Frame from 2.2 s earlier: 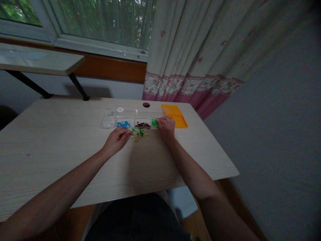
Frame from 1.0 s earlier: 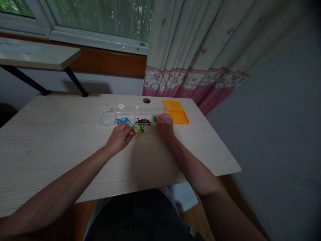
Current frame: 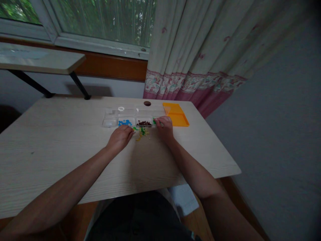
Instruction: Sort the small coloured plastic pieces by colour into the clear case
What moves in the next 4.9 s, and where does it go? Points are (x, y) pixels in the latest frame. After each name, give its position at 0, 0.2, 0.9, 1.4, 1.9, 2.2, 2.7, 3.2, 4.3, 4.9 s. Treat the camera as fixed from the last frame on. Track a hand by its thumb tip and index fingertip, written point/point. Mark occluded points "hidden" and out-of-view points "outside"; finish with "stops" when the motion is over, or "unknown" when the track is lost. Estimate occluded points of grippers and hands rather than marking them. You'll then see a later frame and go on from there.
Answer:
small green plastic piece: (133, 131) (133, 131) (134, 131) (147, 126) (161, 119) hidden hidden hidden hidden hidden
small green plastic piece: hidden hidden hidden hidden hidden (136, 131) (135, 131) (135, 132) (134, 131) (157, 120)
left hand: (134, 133)/(132, 134) (133, 130)/(132, 133) (134, 130)/(131, 136) (131, 129)/(132, 130) (133, 134)/(136, 129) (134, 134)/(136, 131) (135, 135)/(135, 132) (135, 134)/(135, 135) (135, 129)/(132, 135) (131, 129)/(134, 130)
right hand: (156, 119)/(154, 121) (153, 121)/(152, 123) (137, 135)/(134, 134) (146, 126)/(145, 127) (162, 118)/(160, 119) (161, 119)/(160, 119) (161, 119)/(159, 119) (157, 119)/(156, 120) (137, 135)/(135, 134) (159, 119)/(157, 119)

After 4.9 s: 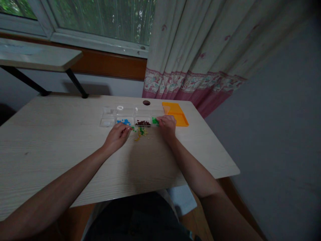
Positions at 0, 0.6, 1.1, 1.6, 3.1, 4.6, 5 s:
left hand: (130, 128)/(132, 129) (130, 130)/(132, 129) (131, 134)/(134, 130) (132, 134)/(133, 132) (133, 130)/(131, 138) (128, 131)/(131, 127) (131, 134)/(133, 127)
right hand: (158, 118)/(156, 119) (159, 117)/(157, 118) (157, 118)/(155, 119) (155, 119)/(154, 121) (136, 137)/(133, 137) (157, 119)/(156, 120) (155, 120)/(154, 121)

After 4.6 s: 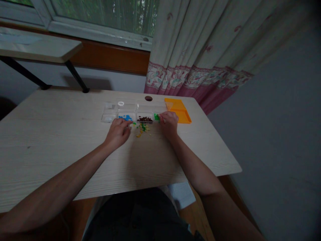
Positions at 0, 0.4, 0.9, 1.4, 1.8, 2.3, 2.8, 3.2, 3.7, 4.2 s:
small green plastic piece: (135, 124) (136, 124) (133, 127) (131, 128) (131, 128) (130, 128) (131, 128) (135, 129) stops
left hand: (130, 127)/(133, 123) (133, 130)/(135, 123) (133, 131)/(134, 126) (133, 130)/(132, 125) (132, 130)/(132, 125) (130, 129)/(131, 126) (131, 129)/(129, 130) (134, 127)/(133, 132) (135, 127)/(131, 135) (134, 128)/(133, 135)
right hand: (159, 116)/(158, 117) (158, 116)/(157, 117) (147, 125)/(145, 124) (146, 126)/(144, 125) (146, 126)/(144, 125) (146, 126)/(144, 125) (145, 126)/(144, 126) (139, 133)/(136, 129) (137, 135)/(135, 133) (136, 134)/(135, 133)

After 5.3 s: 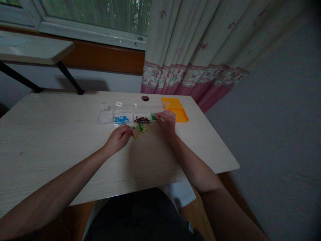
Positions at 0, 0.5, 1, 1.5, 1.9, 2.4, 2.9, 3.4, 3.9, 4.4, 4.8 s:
small green plastic piece: (134, 127) (134, 127) (134, 128) (133, 131) (133, 130) (130, 130) (132, 131) (149, 118) (157, 115) hidden hidden
left hand: (131, 129)/(133, 136) (129, 127)/(129, 131) (131, 133)/(134, 127) (133, 134)/(133, 131) (132, 131)/(130, 132) (131, 127)/(130, 124) (131, 130)/(133, 125) (128, 128)/(131, 124) (129, 129)/(131, 125) (129, 130)/(133, 125) (136, 137)/(142, 128)
right hand: (155, 115)/(154, 116) (160, 113)/(158, 113) (155, 115)/(154, 116) (154, 116)/(153, 117) (153, 117)/(152, 118) (133, 134)/(131, 130) (135, 132)/(133, 132) (150, 118)/(150, 119) (158, 114)/(157, 115) (160, 114)/(158, 113) (153, 123)/(147, 119)

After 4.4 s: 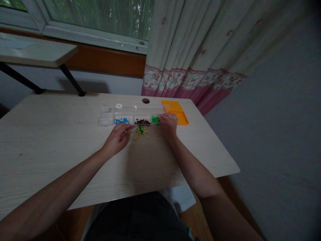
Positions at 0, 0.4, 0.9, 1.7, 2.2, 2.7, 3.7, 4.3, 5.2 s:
small green plastic piece: hidden hidden hidden (134, 132) (134, 132) (134, 133) (131, 130) (133, 133) (159, 117)
left hand: (129, 132)/(134, 127) (137, 140)/(143, 130) (132, 136)/(135, 130) (131, 137)/(136, 132) (131, 137)/(135, 134) (134, 136)/(135, 132) (130, 129)/(128, 132) (132, 131)/(131, 136) (129, 131)/(129, 133)
right hand: (160, 116)/(158, 116) (153, 125)/(147, 121) (143, 133)/(138, 129) (145, 131)/(140, 129) (147, 130)/(141, 128) (149, 128)/(143, 126) (137, 136)/(134, 130) (136, 136)/(132, 134) (159, 117)/(157, 117)

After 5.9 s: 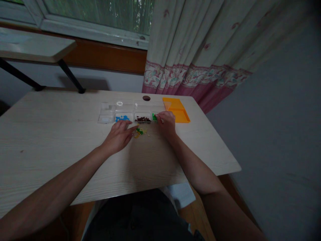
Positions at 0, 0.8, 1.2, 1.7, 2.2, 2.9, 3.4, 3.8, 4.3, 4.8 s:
small green plastic piece: (137, 129) (133, 132) (130, 128) (133, 130) (133, 131) (158, 116) hidden hidden hidden hidden
left hand: (131, 135)/(138, 127) (133, 134)/(133, 133) (129, 127)/(129, 129) (132, 130)/(131, 134) (132, 130)/(131, 134) (131, 129)/(133, 131) (133, 134)/(139, 127) (133, 136)/(139, 131) (132, 134)/(134, 129) (133, 134)/(132, 132)
right hand: (156, 115)/(155, 117) (156, 116)/(155, 117) (140, 128)/(138, 126) (135, 134)/(133, 132) (135, 135)/(134, 133) (158, 115)/(158, 116) (155, 115)/(155, 117) stops

